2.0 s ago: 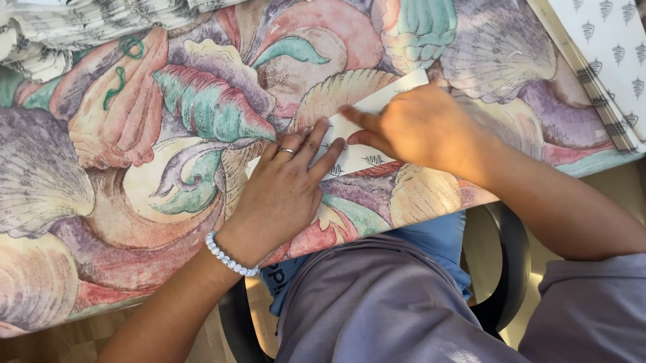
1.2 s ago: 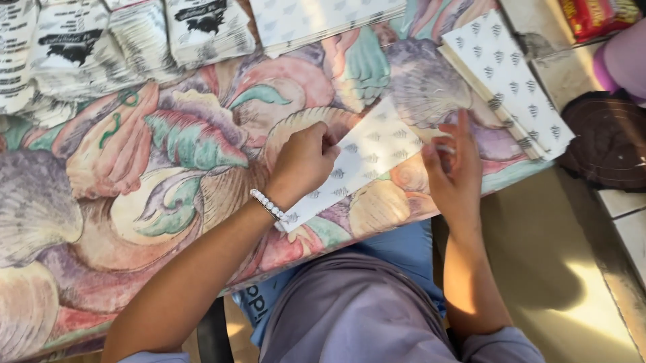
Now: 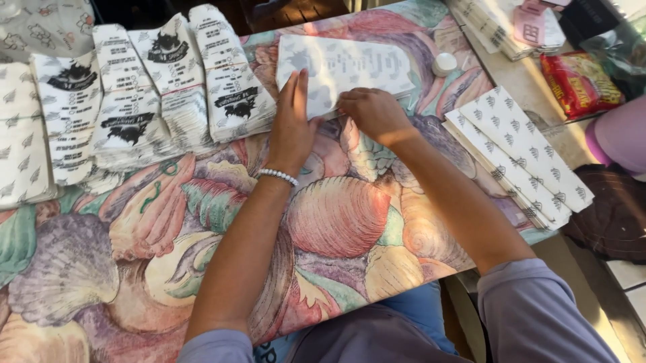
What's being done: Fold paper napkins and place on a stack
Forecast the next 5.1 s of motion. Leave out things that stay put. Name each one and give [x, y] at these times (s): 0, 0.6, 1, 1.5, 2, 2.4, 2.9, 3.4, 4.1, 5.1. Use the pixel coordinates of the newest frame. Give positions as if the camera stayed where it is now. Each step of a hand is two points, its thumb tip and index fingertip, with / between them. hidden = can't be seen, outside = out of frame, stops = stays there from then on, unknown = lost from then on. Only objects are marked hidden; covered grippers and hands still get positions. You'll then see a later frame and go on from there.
white printed paper napkin sheets: [343, 69] [325, 64] [341, 66] [330, 66] [330, 61] [335, 69] [334, 62] [354, 176] [343, 145] [350, 172]
left hand: [320, 120]/[300, 68] [322, 116]/[324, 74] [319, 111]/[309, 89] [295, 108]/[291, 101] [313, 112]/[306, 123] [307, 106]/[308, 106] [330, 117]/[323, 106] [280, 158]/[303, 167] [275, 169]/[270, 160] [288, 173]/[294, 175]
right hand: [343, 112]/[337, 113] [355, 71]/[366, 75] [334, 105]/[332, 105] [322, 104]/[323, 101] [334, 84]/[335, 80] [326, 108]/[324, 103] [357, 57]/[376, 25] [363, 226]/[341, 218] [396, 167]/[432, 108] [416, 158]/[454, 110]

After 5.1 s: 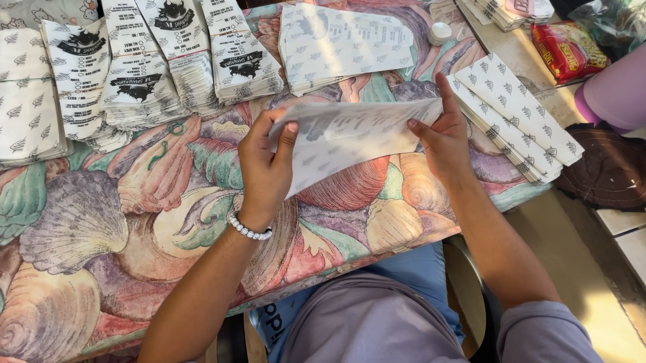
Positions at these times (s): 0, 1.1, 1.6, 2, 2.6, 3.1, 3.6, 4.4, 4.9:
white printed paper napkin sheets: [348, 133] [352, 115] [348, 112] [348, 113] [337, 121] [340, 152] [354, 196] stops
left hand: [292, 119]/[298, 121] [300, 123]/[297, 109] [289, 119]/[291, 112] [295, 122]/[292, 114] [297, 129]/[298, 129] [304, 157]/[306, 142] [305, 150]/[307, 146] [292, 155]/[296, 158] [296, 157]/[303, 161]
right hand: [410, 123]/[443, 76] [404, 123]/[424, 81] [406, 122]/[434, 78] [404, 125]/[430, 81] [368, 97]/[375, 78] [371, 90]/[368, 95] [327, 148]/[329, 142] [344, 146]/[329, 149] [346, 157]/[326, 159]

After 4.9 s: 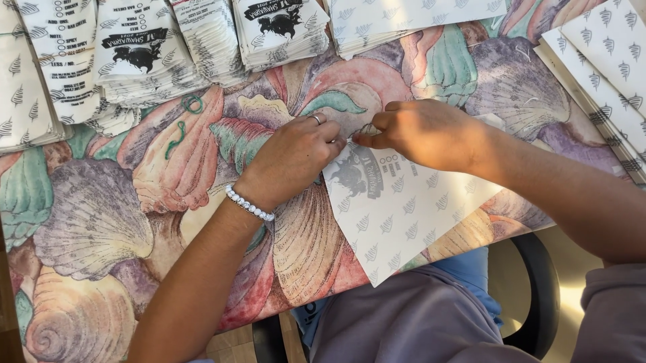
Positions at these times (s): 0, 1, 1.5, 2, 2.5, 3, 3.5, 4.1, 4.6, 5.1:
left hand: [333, 144]/[340, 147] [349, 171]/[352, 144] [344, 179]/[355, 144] [347, 183]/[371, 145] [343, 174]/[360, 147] [360, 164]/[368, 136] [361, 169]/[383, 140] [364, 170]/[389, 137] [358, 168]/[366, 139] [358, 175]/[364, 143]
right hand: [394, 143]/[367, 143] [413, 133]/[393, 140] [452, 139]/[423, 133] [448, 149]/[422, 144] [443, 142]/[419, 140] [460, 135]/[427, 130] [457, 143]/[432, 140] [512, 128]/[490, 121] [455, 136]/[443, 130] [433, 145]/[423, 144]

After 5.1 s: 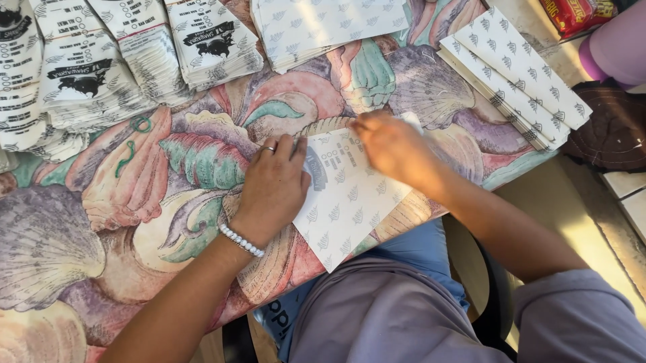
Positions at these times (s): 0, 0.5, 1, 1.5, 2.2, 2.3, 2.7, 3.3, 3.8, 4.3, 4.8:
white printed paper napkin sheets: [348, 184] [350, 182] [347, 182] [348, 180] [349, 181] [348, 182] [337, 180] [344, 160] [379, 64] [366, 86] [375, 162]
left hand: [301, 171]/[304, 142] [308, 167]/[311, 138] [303, 166]/[303, 140] [301, 168]/[296, 138] [304, 165]/[305, 140] [304, 158]/[302, 140] [355, 143]/[342, 117] [348, 121]/[343, 104] [331, 75]/[330, 80] [350, 151]/[323, 114] [310, 156]/[305, 140]
right hand: [367, 138]/[360, 140] [345, 149]/[340, 144] [379, 138]/[373, 134] [388, 135]/[379, 134] [370, 148]/[357, 142] [393, 136]/[380, 129] [384, 131]/[378, 131] [409, 98]/[469, 39] [414, 78]/[439, 27] [403, 97]/[414, 22] [360, 131]/[346, 126]

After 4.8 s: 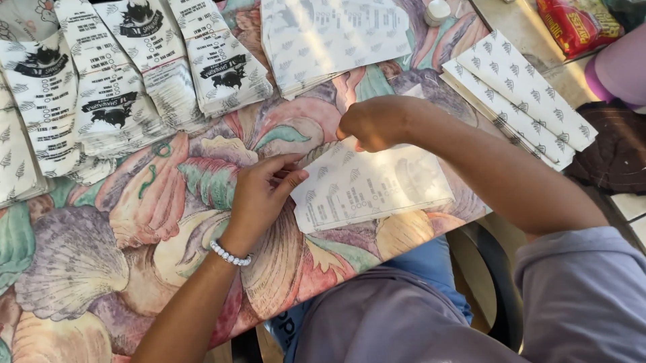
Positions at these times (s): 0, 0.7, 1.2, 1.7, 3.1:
white printed paper napkin sheets: [371, 176] [376, 161] [393, 169] [389, 172] [382, 176]
left hand: [307, 173]/[302, 157] [297, 172]/[303, 163] [329, 219]/[332, 212] [325, 219]/[330, 214] [321, 230]/[332, 216]
right hand: [358, 146]/[345, 141] [343, 231]/[337, 219] [350, 239]/[345, 222] [360, 205]/[355, 204] [418, 194]/[412, 192]

